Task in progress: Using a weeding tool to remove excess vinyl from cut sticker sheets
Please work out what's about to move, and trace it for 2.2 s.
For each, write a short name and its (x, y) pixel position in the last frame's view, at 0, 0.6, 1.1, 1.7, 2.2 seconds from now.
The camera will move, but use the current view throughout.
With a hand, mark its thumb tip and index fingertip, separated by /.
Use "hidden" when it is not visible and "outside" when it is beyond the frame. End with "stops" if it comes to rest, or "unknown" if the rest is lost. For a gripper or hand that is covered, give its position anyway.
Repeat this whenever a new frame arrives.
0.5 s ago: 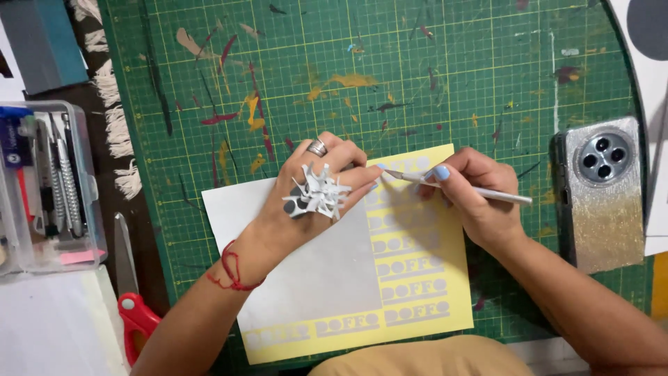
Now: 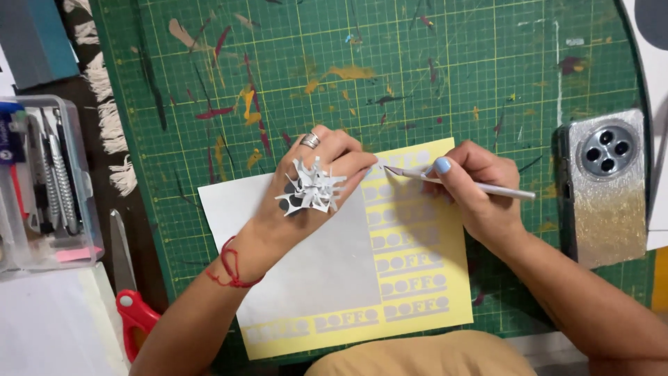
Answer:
silver craft knife: (461, 183) (466, 183) (520, 177) (510, 181) (505, 183)
left hand: (368, 165)/(374, 159) (378, 166)/(374, 166) (378, 163)/(383, 161) (414, 188)/(413, 142) (406, 159)/(410, 164)
right hand: (440, 162)/(434, 179) (450, 157)/(443, 183) (514, 142)/(500, 169) (500, 154)/(487, 176) (495, 157)/(479, 177)

